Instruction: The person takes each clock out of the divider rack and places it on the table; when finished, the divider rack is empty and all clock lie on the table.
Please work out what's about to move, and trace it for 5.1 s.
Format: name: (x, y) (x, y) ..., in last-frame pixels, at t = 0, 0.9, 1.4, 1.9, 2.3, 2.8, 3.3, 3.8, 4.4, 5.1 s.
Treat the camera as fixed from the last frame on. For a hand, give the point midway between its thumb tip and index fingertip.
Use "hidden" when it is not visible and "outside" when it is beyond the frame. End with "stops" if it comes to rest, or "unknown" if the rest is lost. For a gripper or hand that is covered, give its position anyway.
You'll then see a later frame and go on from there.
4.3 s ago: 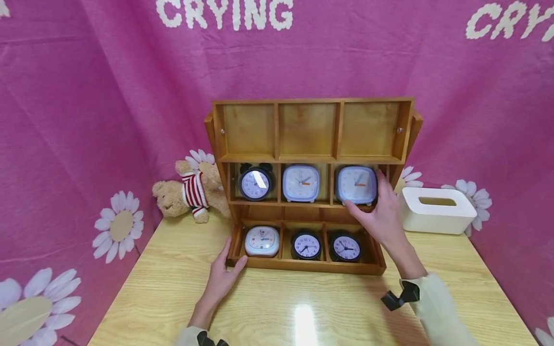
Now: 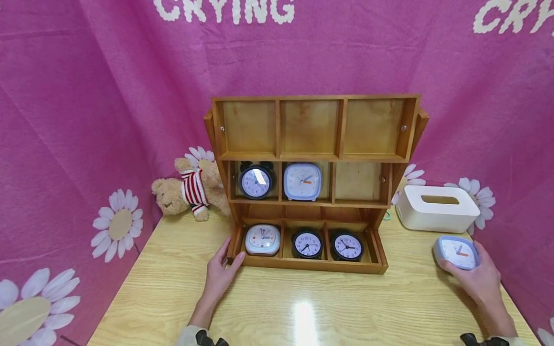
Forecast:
right hand: (456, 247) (464, 249) (465, 252) (456, 236) (429, 227) (370, 219) (330, 201) (318, 185) (306, 181) (304, 180)

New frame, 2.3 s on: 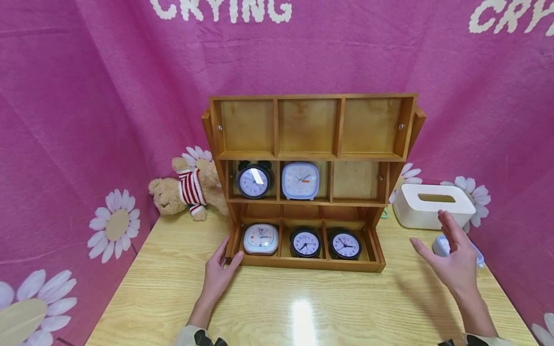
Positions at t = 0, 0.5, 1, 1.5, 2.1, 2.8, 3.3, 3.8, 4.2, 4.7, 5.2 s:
light blue square alarm clock: (301, 181) (301, 181) (301, 181) (301, 181) (300, 181) (299, 180) (299, 181) (301, 183) (311, 191) (326, 202) (358, 214)
right hand: (426, 225) (368, 218) (328, 200) (316, 184) (304, 181) (302, 179) (300, 180) (303, 183) (315, 191) (329, 201) (359, 213)

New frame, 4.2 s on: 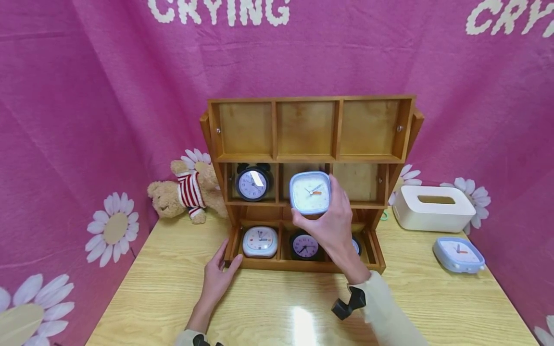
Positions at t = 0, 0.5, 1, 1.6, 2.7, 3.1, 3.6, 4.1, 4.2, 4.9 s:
light blue square alarm clock: (310, 193) (325, 204) (357, 216) (404, 238) (413, 251) stops
right hand: (313, 192) (328, 203) (358, 215) (402, 235) (410, 248) (416, 247) (418, 247) (393, 229) (377, 226) (299, 206)

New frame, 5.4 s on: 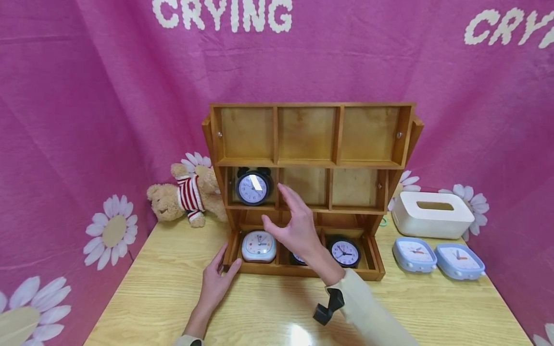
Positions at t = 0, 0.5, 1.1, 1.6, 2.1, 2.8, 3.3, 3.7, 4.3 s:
black twin-bell alarm clock: (253, 187) (252, 188) (249, 187) (249, 190) (262, 201) (311, 231) (359, 262) (412, 290) (485, 322)
right hand: (274, 200) (255, 189) (253, 187) (253, 189) (265, 199) (311, 227) (360, 256) (408, 281) (479, 314)

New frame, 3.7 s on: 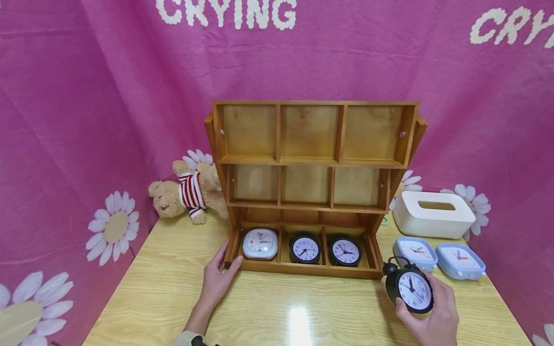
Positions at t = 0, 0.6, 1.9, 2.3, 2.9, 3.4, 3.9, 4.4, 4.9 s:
black twin-bell alarm clock: (412, 289) (484, 322) (493, 317) stops
left hand: (240, 245) (240, 245) (240, 245) (240, 245) (240, 244) (243, 233) (260, 236) (267, 241) (268, 243)
right hand: (409, 280) (479, 314) (443, 275) (394, 262) (372, 254) stops

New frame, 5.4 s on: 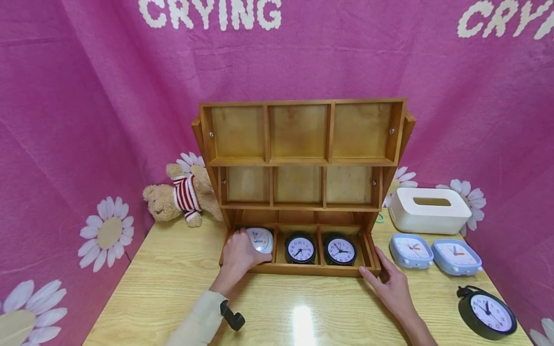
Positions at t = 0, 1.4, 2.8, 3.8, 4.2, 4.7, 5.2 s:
pale rounded alarm clock: (257, 241) (212, 245) (201, 246) stops
left hand: (263, 242) (219, 244) (207, 244) (204, 243) (214, 237) (252, 241) (281, 239)

